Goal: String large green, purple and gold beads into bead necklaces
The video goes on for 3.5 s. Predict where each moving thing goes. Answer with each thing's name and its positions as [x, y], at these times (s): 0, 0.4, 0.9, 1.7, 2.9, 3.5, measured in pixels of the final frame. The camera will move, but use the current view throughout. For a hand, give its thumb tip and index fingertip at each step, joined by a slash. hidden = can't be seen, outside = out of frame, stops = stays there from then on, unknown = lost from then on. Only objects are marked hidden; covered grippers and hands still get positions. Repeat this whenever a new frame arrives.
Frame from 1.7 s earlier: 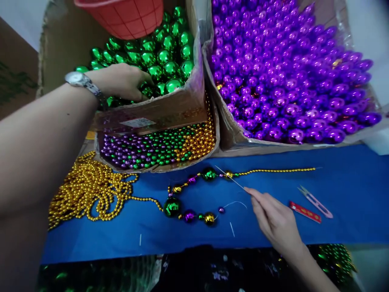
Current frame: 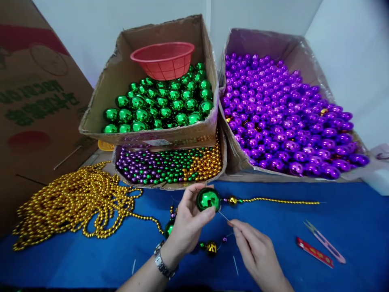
long beading needle with thread: [223, 216] [222, 217] [223, 218] [223, 211] [223, 206] [228, 207]
large shiny green bead: [208, 201] [206, 202] [207, 204] [224, 213] [227, 212] [227, 206]
small gold bead: hidden hidden hidden hidden [204, 182] [218, 194]
left hand: [215, 209]/[205, 188] [212, 207]/[203, 188] [215, 213]/[204, 190] [211, 204]/[209, 182] [202, 181]/[205, 177] [217, 194]/[217, 187]
right hand: [238, 234]/[229, 224] [236, 233]/[226, 224] [235, 233]/[226, 225] [236, 230]/[230, 236] [241, 233]/[234, 233] [244, 226]/[236, 226]

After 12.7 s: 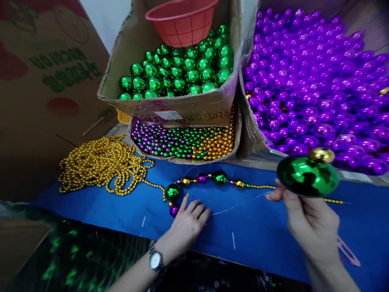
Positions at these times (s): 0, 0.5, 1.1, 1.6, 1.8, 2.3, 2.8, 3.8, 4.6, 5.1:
long beading needle with thread: [309, 175] [238, 196] [230, 203] [223, 201] [222, 200] [212, 193] [234, 198] [279, 208] [295, 210] [342, 198]
large shiny green bead: [308, 176] [237, 197] [228, 204] [222, 203] [222, 201] [221, 208] [229, 213] [233, 214] [237, 217] hidden
small gold bead: [322, 156] [233, 184] [219, 192] [213, 191] [212, 190] [214, 197] [222, 202] [242, 213] [246, 216] hidden
left hand: [204, 221]/[212, 212] [213, 205]/[217, 196] [219, 185]/[220, 185] [214, 185]/[213, 187] [212, 184]/[212, 185] [211, 187]/[212, 189] [232, 199]/[235, 196] [237, 219]/[240, 202] [247, 221]/[252, 218] [249, 232]/[249, 221]
right hand: [283, 195]/[276, 194] [243, 214]/[239, 221] [240, 219]/[233, 220] [235, 218]/[228, 219] [235, 218]/[227, 216] [232, 220]/[230, 204] [243, 212]/[233, 201] [259, 212]/[256, 210] [263, 214]/[259, 212] [324, 216]/[314, 215]

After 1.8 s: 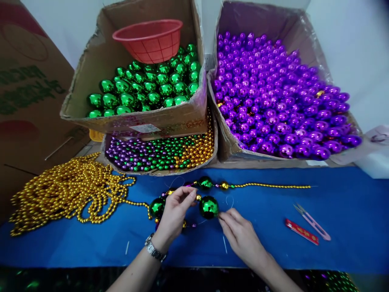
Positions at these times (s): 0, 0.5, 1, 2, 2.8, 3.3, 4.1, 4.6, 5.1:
long beading needle with thread: [208, 206] [199, 201] [218, 202] [260, 203] [273, 203] [303, 184] [302, 182] [310, 180] [315, 184]
large shiny green bead: [208, 207] [209, 214] [215, 217] [220, 218] [226, 220] hidden hidden [193, 236] [189, 225]
small gold bead: [199, 197] [202, 205] [210, 208] [229, 215] [234, 218] hidden hidden [207, 232] [202, 225]
partly strung green, purple and gold necklace: [158, 208] [158, 208] [158, 208] [158, 208] [158, 208] [158, 208] [158, 207] [159, 208] [154, 200]
left hand: [196, 192]/[197, 193] [196, 195]/[197, 197] [215, 203]/[218, 199] [224, 222]/[225, 204] [234, 222]/[239, 218] [237, 233]/[237, 221] [200, 230]/[204, 213] [187, 253]/[190, 220] [173, 226]/[177, 216]
right hand: [223, 221]/[215, 221] [222, 224]/[217, 208] [228, 214]/[218, 204] [243, 210]/[241, 209] [247, 212]/[244, 210] [293, 203]/[287, 203] [295, 200]/[287, 200] [299, 202]/[294, 195] [300, 203]/[297, 198]

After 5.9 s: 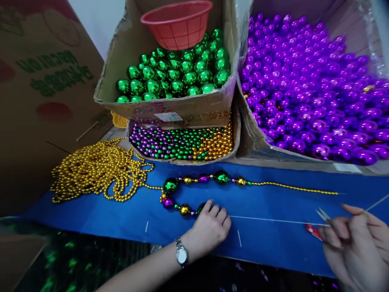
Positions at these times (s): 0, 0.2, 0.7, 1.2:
partly strung green, purple and gold necklace: [171, 187] [170, 186] [169, 187] [162, 189]
left hand: [225, 223]/[229, 219] [223, 222]/[226, 220] [224, 229]/[227, 226] [230, 248]/[233, 240]

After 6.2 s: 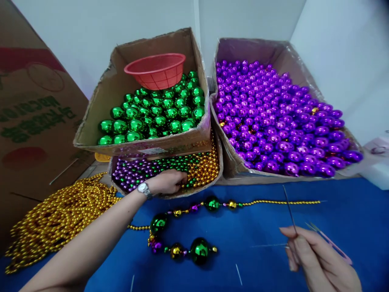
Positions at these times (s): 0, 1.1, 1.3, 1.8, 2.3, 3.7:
long beading needle with thread: [290, 212] [261, 207] [266, 209] [286, 207] [278, 205] [334, 193]
left hand: [179, 185]/[185, 184] [191, 173]/[194, 171] [192, 173]/[194, 172] [193, 178]/[196, 177] [191, 171]/[195, 169] [222, 257]/[220, 261]
right hand: [293, 241]/[281, 231] [274, 234]/[262, 224] [280, 237]/[267, 228] [292, 236]/[280, 227] [288, 238]/[274, 224] [331, 223]/[315, 212]

